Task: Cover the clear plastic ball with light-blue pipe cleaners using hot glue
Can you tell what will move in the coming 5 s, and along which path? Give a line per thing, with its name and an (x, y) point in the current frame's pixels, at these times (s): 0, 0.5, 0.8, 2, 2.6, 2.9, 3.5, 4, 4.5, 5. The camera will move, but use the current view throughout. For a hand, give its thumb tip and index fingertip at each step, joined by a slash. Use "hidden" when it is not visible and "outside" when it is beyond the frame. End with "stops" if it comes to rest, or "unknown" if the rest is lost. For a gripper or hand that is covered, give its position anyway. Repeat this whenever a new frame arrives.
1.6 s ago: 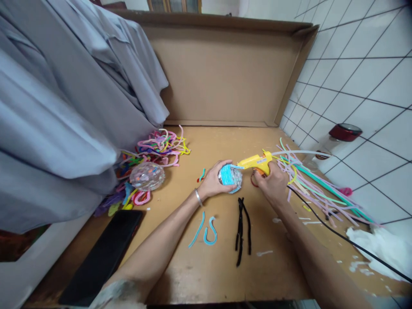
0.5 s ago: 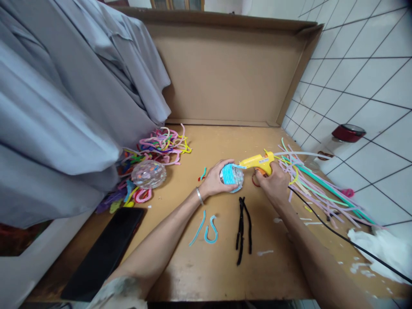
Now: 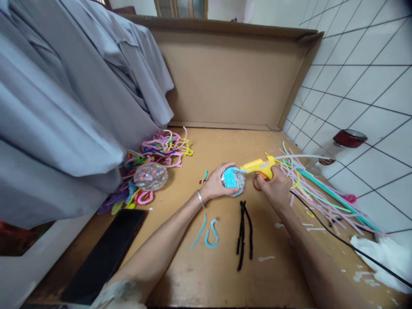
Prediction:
yellow hot glue gun: (261, 166) (264, 165) (265, 169) (268, 178) stops
left hand: (238, 191)/(236, 165) (238, 191)/(235, 165) (238, 191)/(235, 165) (237, 188)/(234, 165) (237, 191)/(235, 167) (237, 191)/(235, 167) (236, 191)/(235, 168) (238, 191)/(237, 171) stops
right hand: (260, 173)/(266, 176) (262, 172)/(269, 176) (262, 174)/(269, 176) (242, 171)/(238, 173) (241, 180)/(238, 180) (241, 181)/(237, 181) stops

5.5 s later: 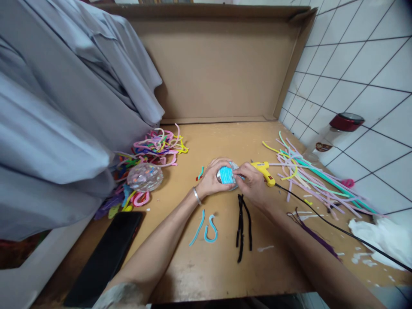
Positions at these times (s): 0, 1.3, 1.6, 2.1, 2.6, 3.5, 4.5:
right hand: (236, 175)/(231, 177) (236, 172)/(232, 171) (238, 168)/(229, 163) (238, 167)/(229, 165) (239, 167)/(228, 165) (240, 167)/(230, 166) (256, 171)/(263, 164)

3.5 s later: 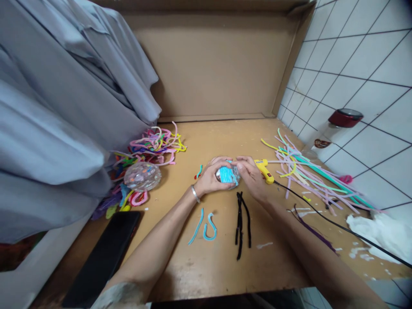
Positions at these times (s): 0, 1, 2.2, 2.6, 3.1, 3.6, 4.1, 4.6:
yellow hot glue gun: (263, 167) (254, 164) (265, 165) stops
right hand: (238, 165)/(228, 164) (255, 168)/(262, 161) (243, 176)/(228, 164) (240, 175)/(227, 166) (229, 177)/(231, 171) (236, 171)/(236, 176) (236, 173)/(235, 179) (235, 174)/(237, 182)

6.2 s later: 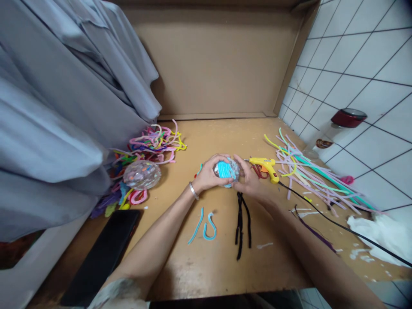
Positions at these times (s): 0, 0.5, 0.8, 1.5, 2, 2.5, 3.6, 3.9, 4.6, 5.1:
left hand: (233, 181)/(229, 164) (234, 184)/(230, 166) (234, 184)/(231, 167) (237, 183)/(235, 164) (238, 181)/(237, 162) (238, 182)/(236, 159) (237, 178)/(234, 159) (237, 179)/(235, 159) (237, 179)/(235, 159) (236, 177)/(231, 157)
right hand: (230, 184)/(232, 157) (229, 187)/(228, 161) (228, 188)/(229, 161) (230, 186)/(231, 161) (232, 182)/(232, 160) (237, 173)/(237, 164) (236, 164)/(238, 169) (237, 163)/(241, 171) (236, 166)/(244, 177) (243, 161)/(241, 170)

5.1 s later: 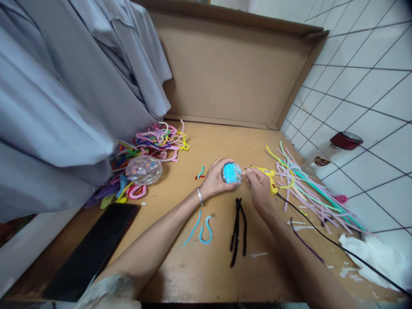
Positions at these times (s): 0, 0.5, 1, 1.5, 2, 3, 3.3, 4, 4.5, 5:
yellow hot glue gun: (269, 177) (269, 177) (269, 177) (269, 177) (269, 177) (269, 177) (262, 171) (267, 168) (262, 162) (260, 163)
right hand: (247, 169)/(243, 177) (239, 173)/(242, 183) (240, 175)/(241, 183) (244, 176)/(241, 173) (242, 174)/(235, 173) (239, 171)/(235, 170) (258, 169)/(263, 169) (264, 172)/(274, 173) (259, 170)/(266, 170) (259, 171)/(265, 171)

